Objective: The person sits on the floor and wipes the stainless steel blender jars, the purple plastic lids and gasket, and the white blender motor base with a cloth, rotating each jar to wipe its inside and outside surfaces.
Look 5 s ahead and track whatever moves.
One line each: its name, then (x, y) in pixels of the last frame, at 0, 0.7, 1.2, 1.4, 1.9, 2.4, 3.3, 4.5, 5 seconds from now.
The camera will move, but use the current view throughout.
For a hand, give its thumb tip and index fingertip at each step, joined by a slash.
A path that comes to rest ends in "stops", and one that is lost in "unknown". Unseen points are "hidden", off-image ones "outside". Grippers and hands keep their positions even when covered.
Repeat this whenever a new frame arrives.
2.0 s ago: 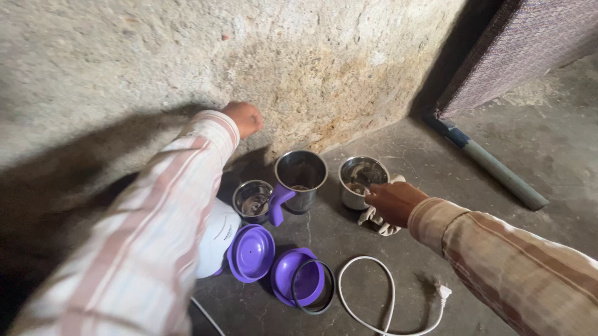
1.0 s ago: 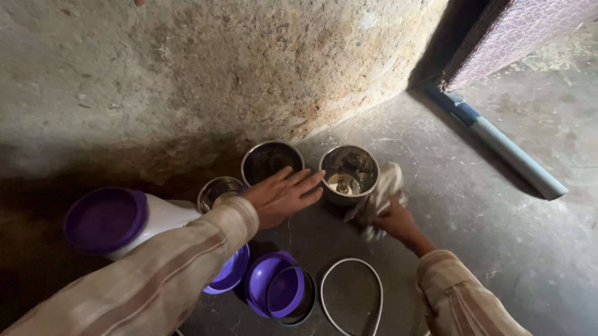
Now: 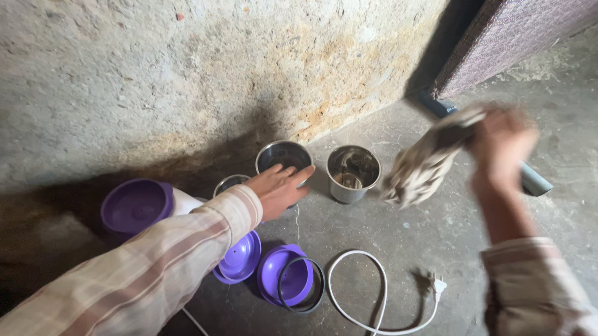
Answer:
beige cloth: (425, 163) (509, 98) (372, 202) (375, 185) (354, 172) (436, 178) (365, 185) (359, 240) (409, 261)
steel blender jar with purple handle: (284, 163) (284, 163) (284, 163) (284, 163) (284, 163) (284, 163) (312, 193) (340, 219) (349, 237)
left hand: (282, 198)/(301, 190) (306, 192)/(332, 182) (337, 217)/(349, 184) (330, 176)/(333, 172) (341, 164)/(349, 151) (253, 166)/(257, 165) (294, 231)/(286, 210) (334, 209)/(324, 193) (352, 213)/(345, 199)
right hand: (488, 131)/(485, 124) (428, 155)/(423, 151) (428, 123)/(424, 113) (473, 134)/(468, 110) (371, 163)/(353, 164) (448, 194)/(443, 187) (392, 176)/(392, 163) (316, 252)/(324, 238) (384, 282)/(387, 261)

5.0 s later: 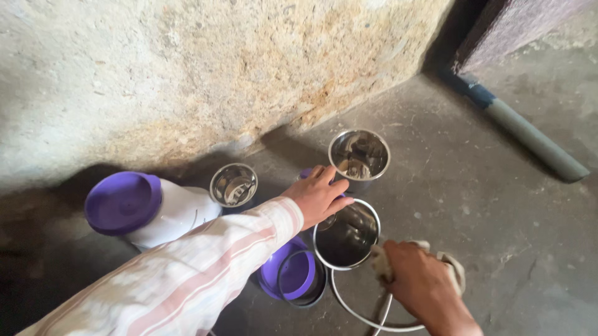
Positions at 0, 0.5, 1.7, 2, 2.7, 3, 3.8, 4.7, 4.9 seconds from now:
beige cloth: (416, 259) (331, 225) (361, 259) (353, 211) (358, 233) (360, 236) hidden (357, 242) (361, 238)
steel blender jar with purple handle: (345, 231) (336, 222) (326, 215) (326, 209) (336, 219) (335, 227) (353, 240) (319, 231) (315, 236)
left hand: (352, 203)/(345, 187) (339, 186)/(330, 184) (324, 182)/(319, 182) (324, 177)/(319, 177) (332, 185)/(327, 188) (340, 194)/(335, 192) (359, 212)/(352, 210) (336, 196)/(329, 194) (329, 191)/(323, 192)
right hand: (385, 281)/(390, 257) (328, 246)/(338, 195) (345, 252)/(343, 252) (355, 222)/(357, 205) (313, 220)/(314, 215) (309, 214)/(316, 191) (315, 220)/(320, 203) (312, 217)/(316, 201) (317, 225)/(312, 216)

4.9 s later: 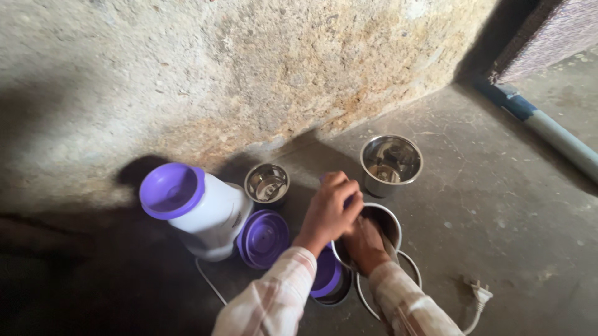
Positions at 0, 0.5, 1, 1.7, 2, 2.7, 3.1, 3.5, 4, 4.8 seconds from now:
beige cloth: (387, 245) (345, 239) (345, 242) (376, 268) (384, 277) (376, 268) (403, 269) (423, 264) (460, 263) (417, 302)
steel blender jar with purple handle: (365, 233) (361, 228) (362, 227) (375, 236) (377, 239) (379, 239) (382, 240) (377, 242) (374, 239) (382, 243)
left hand: (361, 195)/(354, 195) (350, 189)/(347, 189) (355, 187)/(350, 191) (382, 196)/(372, 198) (384, 196)/(374, 197) (385, 197)/(375, 200) (389, 196)/(379, 197) (389, 200)/(379, 199) (377, 194)/(367, 198) (383, 198)/(373, 201)
right hand: (342, 228)/(338, 219) (345, 222)/(343, 218) (350, 234)/(345, 223) (357, 235)/(359, 228) (354, 246)/(362, 241) (383, 261)/(367, 247) (409, 260)/(392, 241) (382, 249)/(377, 246) (475, 259)/(465, 240) (410, 267)/(430, 275)

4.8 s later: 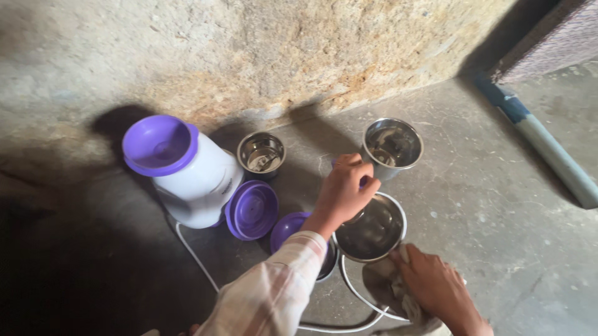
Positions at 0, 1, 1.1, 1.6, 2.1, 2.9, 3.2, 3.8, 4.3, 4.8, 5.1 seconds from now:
beige cloth: (394, 285) (377, 281) (374, 278) (363, 269) (374, 269) (438, 238) (355, 225) (370, 210) (372, 229) (393, 244) (347, 213)
steel blender jar with purple handle: (369, 225) (372, 230) (372, 232) (372, 224) (368, 229) (350, 239) (331, 242) (330, 227) (328, 230) (317, 226) (311, 226)
left hand: (376, 180)/(366, 183) (385, 188)/(372, 190) (383, 189)/(370, 191) (391, 199)/(380, 154) (361, 207)/(387, 165) (346, 215)/(377, 177) (335, 209)/(343, 200) (334, 195)/(333, 188) (334, 198)/(340, 191) (326, 192)/(339, 193) (336, 195)/(335, 193)
right hand: (393, 251)/(409, 260) (324, 271)/(321, 233) (332, 275)/(328, 241) (337, 252)/(331, 240) (349, 271)/(349, 261) (424, 193)/(433, 199) (351, 200)/(358, 186) (375, 175)/(375, 186) (386, 181)/(376, 185) (433, 209)/(423, 214) (356, 217)/(360, 202)

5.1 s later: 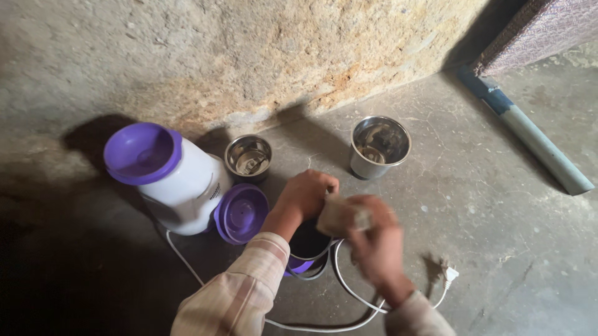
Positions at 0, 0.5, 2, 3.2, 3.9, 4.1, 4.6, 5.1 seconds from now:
beige cloth: (342, 217) (369, 201) (366, 197) (374, 189) (380, 248) (370, 255) (363, 272) (400, 269)
steel blender jar with purple handle: (310, 231) (316, 223) (341, 221) (360, 221) (362, 201) (363, 201) (368, 205) (356, 205)
left hand: (333, 200)/(332, 197) (325, 191)/(339, 186) (331, 185)/(331, 187) (348, 195)/(357, 179) (339, 182)/(346, 178) (337, 189)/(343, 178) (346, 205)/(338, 180) (326, 194)/(337, 176)
right hand: (351, 220)/(355, 205) (379, 184)/(373, 189) (364, 206)/(376, 186) (353, 196)/(355, 171) (384, 208)/(383, 206) (384, 217)/(381, 218) (374, 230)/(360, 229) (424, 229)/(431, 227)

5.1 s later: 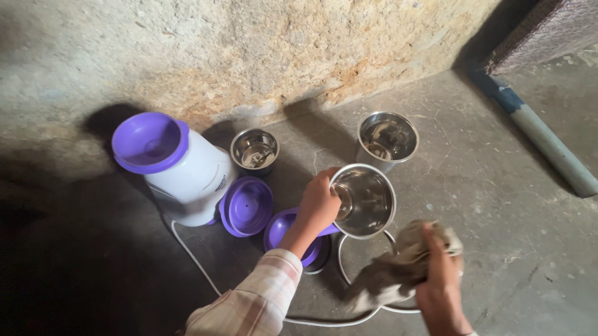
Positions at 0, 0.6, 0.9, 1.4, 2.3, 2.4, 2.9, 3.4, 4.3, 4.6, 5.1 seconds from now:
beige cloth: (402, 266) (361, 254) (381, 245) (375, 242) (388, 246) (404, 244) (357, 256) (408, 241) (382, 246) (372, 255) (393, 288)
steel blender jar with purple handle: (361, 201) (367, 229) (378, 234) (362, 218) (379, 230) (379, 229) (367, 223) (360, 230) stops
left hand: (331, 188)/(343, 170) (348, 208)/(369, 192) (364, 215)/(383, 200) (344, 194)/(367, 182) (365, 202)/(379, 197) (365, 199)/(381, 192) (371, 197)/(372, 182) (357, 205)/(376, 191) (357, 203)/(378, 192) (357, 202)/(378, 191) (351, 201)/(374, 190)
right hand: (429, 228)/(434, 225) (341, 261)/(346, 238) (383, 259)/(370, 235) (369, 252)/(355, 237) (387, 260)/(371, 238) (373, 261)/(363, 240) (331, 243)/(340, 236) (377, 267)/(361, 239) (337, 244)/(336, 239) (332, 236)/(327, 232) (379, 264)/(366, 257)

